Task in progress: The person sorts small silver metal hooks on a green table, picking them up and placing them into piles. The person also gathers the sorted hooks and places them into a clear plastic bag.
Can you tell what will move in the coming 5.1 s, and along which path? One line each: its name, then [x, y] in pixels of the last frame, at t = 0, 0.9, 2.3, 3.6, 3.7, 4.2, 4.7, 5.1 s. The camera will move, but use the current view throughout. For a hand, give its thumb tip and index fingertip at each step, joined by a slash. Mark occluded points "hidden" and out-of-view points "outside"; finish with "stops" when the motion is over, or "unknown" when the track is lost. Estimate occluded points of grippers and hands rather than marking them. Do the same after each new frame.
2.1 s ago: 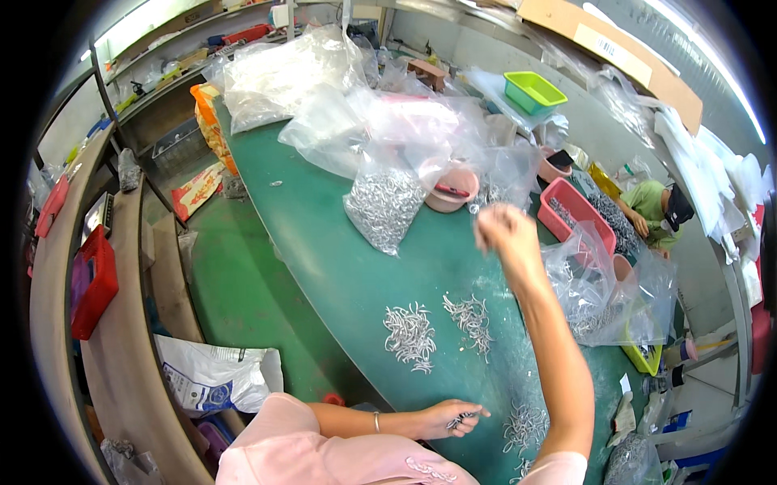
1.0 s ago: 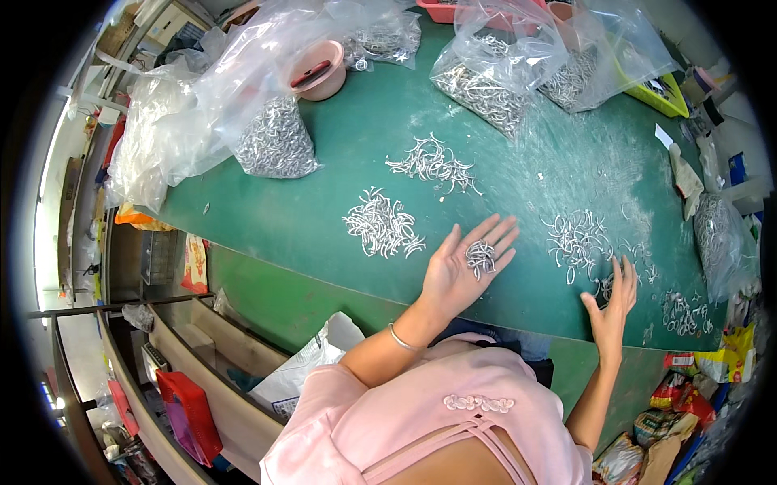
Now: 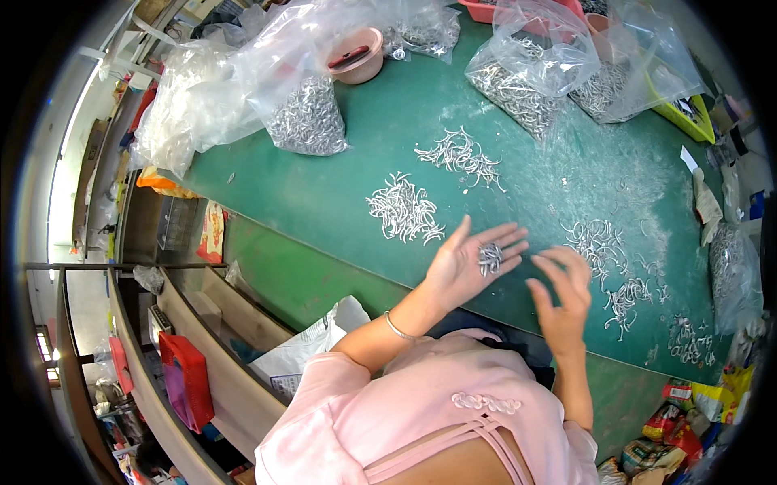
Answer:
small bunch of silver hooks: [489, 258] [473, 271] hidden hidden hidden hidden hidden hidden
handful of silver hooks: hidden hidden hidden [578, 268] [581, 263] [579, 252] [565, 232] [557, 220]
left hand: [465, 213]/[515, 226] [474, 239]/[489, 252] [420, 209]/[425, 195] [568, 299]/[595, 280] [572, 290]/[595, 276] [571, 269]/[588, 262] [563, 220]/[570, 211] [567, 228]/[569, 205]
right hand: [533, 281]/[541, 261] [490, 255]/[490, 250] [595, 297]/[612, 285] [633, 290]/[656, 273] [632, 286]/[654, 269] [639, 244]/[647, 237] [639, 266]/[644, 254] [606, 287]/[618, 269]

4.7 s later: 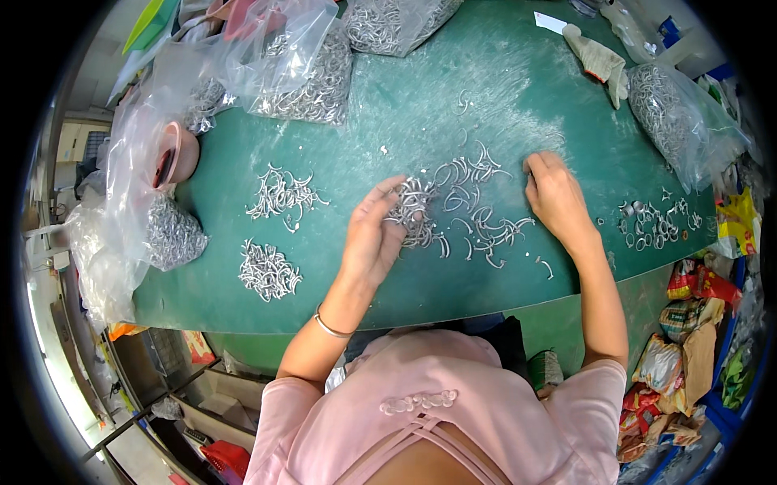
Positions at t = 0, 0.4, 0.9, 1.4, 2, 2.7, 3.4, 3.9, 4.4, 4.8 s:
handful of silver hooks: [409, 204] [385, 202] [388, 195] [389, 201] [385, 209] [398, 211] [372, 217] [361, 218] [342, 235] [343, 246]
left hand: [397, 195]/[405, 177] [400, 204]/[392, 176] [400, 197]/[397, 169] [397, 204]/[397, 177] [402, 215]/[399, 185] [410, 212]/[408, 200] [368, 214]/[376, 191] [360, 222]/[364, 196] [356, 232]/[348, 208] [351, 245]/[348, 219]
right hand: [536, 177]/[533, 161] [497, 230]/[500, 202] [486, 230]/[494, 217] [474, 244]/[479, 234] [509, 227]/[502, 213] [510, 194]/[514, 186] [459, 210]/[460, 191] [424, 193]/[430, 179] [397, 219]/[396, 194] [418, 209]/[413, 193]

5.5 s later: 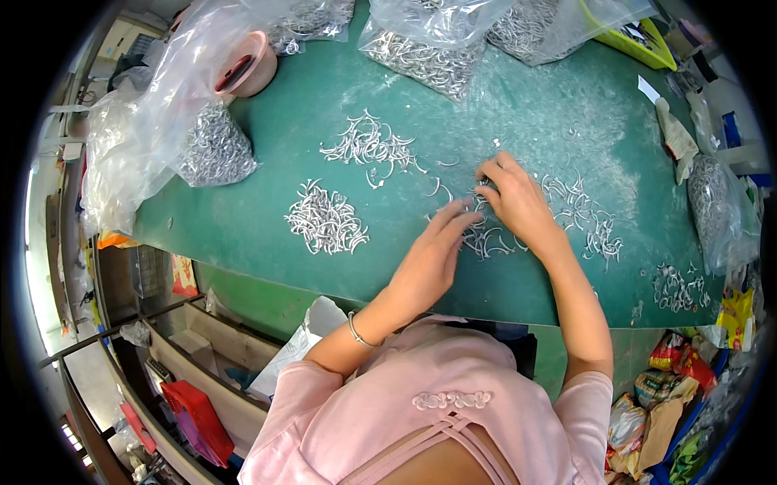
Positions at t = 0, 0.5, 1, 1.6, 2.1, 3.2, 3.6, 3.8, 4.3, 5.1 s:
single silver hook: hidden hidden hidden [458, 256] [379, 232] [271, 163] [281, 163] [305, 160] hidden hidden
left hand: [458, 242]/[477, 218] [455, 237]/[463, 214] [459, 212]/[468, 186] [451, 239]/[474, 234] [371, 232]/[387, 207] [264, 174]/[278, 162] [272, 173]/[290, 161] [301, 170]/[313, 162] outside [451, 247]/[467, 230]
right hand: [488, 188]/[488, 177] [493, 189]/[496, 180] [540, 196]/[539, 183] [493, 250]/[494, 229] [521, 234]/[511, 231] [551, 233]/[548, 232] [548, 241]/[544, 239] [542, 245]/[539, 240] [543, 251]/[531, 240] [520, 262]/[535, 225]

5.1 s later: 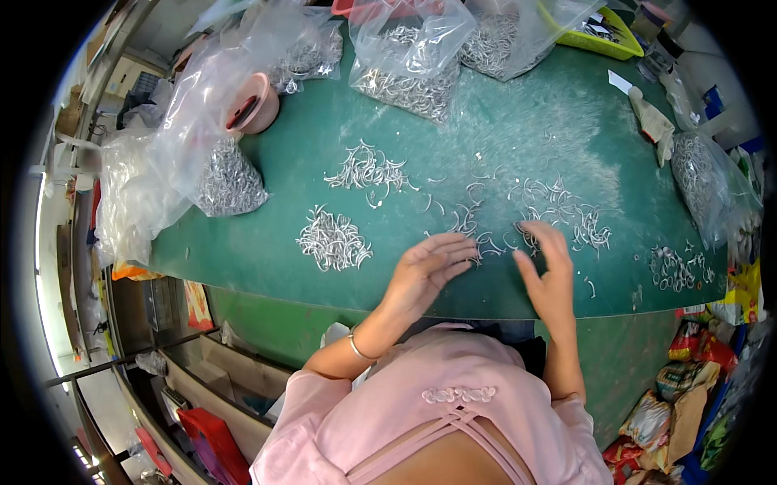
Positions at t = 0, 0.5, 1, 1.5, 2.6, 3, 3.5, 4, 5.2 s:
loose cluster of silver hooks: [580, 218] [580, 218] [580, 218] [580, 218] [608, 205] stops
left hand: [447, 252]/[461, 236] [400, 249]/[410, 235] [405, 250]/[412, 238] [416, 252]/[426, 241] [447, 265]/[462, 249] [458, 262]/[471, 247] [503, 258]/[523, 257] [513, 257]/[527, 252] [491, 227]/[537, 246]
right hand: [512, 259]/[521, 224] [507, 248]/[503, 229] [512, 226]/[511, 206] [511, 229]/[508, 203] [624, 194]/[615, 181] [623, 221]/[622, 209] [570, 249]/[575, 243] [576, 233]/[583, 231] [539, 276]/[546, 254]

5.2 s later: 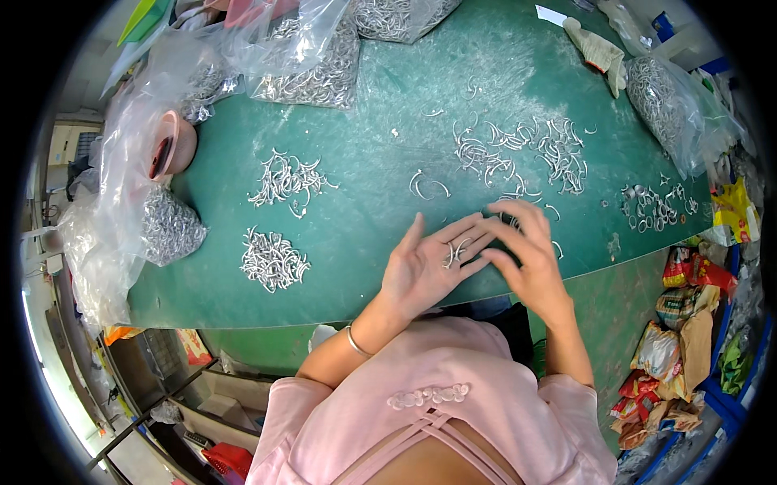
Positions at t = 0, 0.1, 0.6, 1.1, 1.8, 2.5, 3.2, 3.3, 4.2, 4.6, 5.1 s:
single silver hook: hidden hidden [425, 308] [403, 294] [422, 266] [418, 267] [421, 266] [421, 266] hidden hidden hidden
a few silver hooks: [453, 255] [457, 256] [425, 266] [364, 244] hidden hidden hidden hidden hidden hidden hidden
left hand: [421, 211]/[481, 217] [423, 211]/[485, 219] [415, 230]/[430, 212] [352, 236]/[354, 204] [290, 262]/[278, 250] [306, 248]/[298, 247] [298, 244]/[292, 240] [298, 243]/[291, 240] [302, 245]/[301, 240] [264, 237]/[253, 226] [264, 254]/[259, 240]
right hand: [490, 251]/[491, 225] [481, 248]/[480, 234] [481, 228]/[477, 224] [416, 292]/[413, 279] [430, 253]/[428, 249] [426, 252]/[424, 247] [429, 253]/[426, 248] [429, 252]/[427, 248] [340, 187]/[333, 157] [338, 245]/[320, 224] [499, 238]/[537, 199]

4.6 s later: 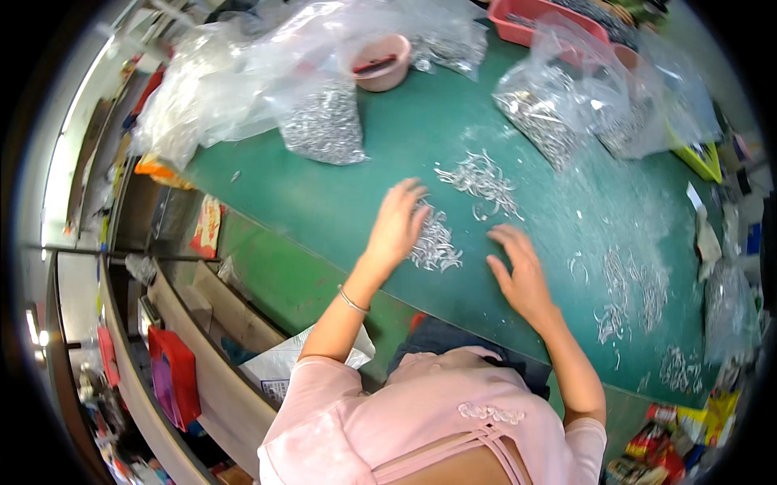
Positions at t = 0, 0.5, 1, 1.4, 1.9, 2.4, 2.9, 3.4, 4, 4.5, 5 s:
dense pile of silver hooks: [430, 239] [430, 239] [430, 239] [430, 239] [430, 239] [430, 239] [430, 239] [423, 237] [418, 221] [388, 219] [380, 219]
left hand: [426, 209]/[423, 192] [411, 221]/[415, 206] [418, 226]/[417, 206] [403, 210]/[400, 191] [405, 218]/[405, 199] [412, 226]/[410, 204] [410, 228]/[408, 206] [406, 227]/[406, 205] [416, 217]/[412, 200] [380, 207]/[385, 193] [378, 199]/[386, 189]
right hand: [492, 262]/[493, 237] [586, 330]/[626, 318] [601, 296]/[624, 276] [453, 257]/[465, 203] [458, 220]/[461, 212] [456, 226]/[458, 215] [458, 222]/[459, 213] [442, 224]/[441, 197] [437, 209]/[424, 200] [396, 201]/[380, 194] [370, 194]/[358, 197]

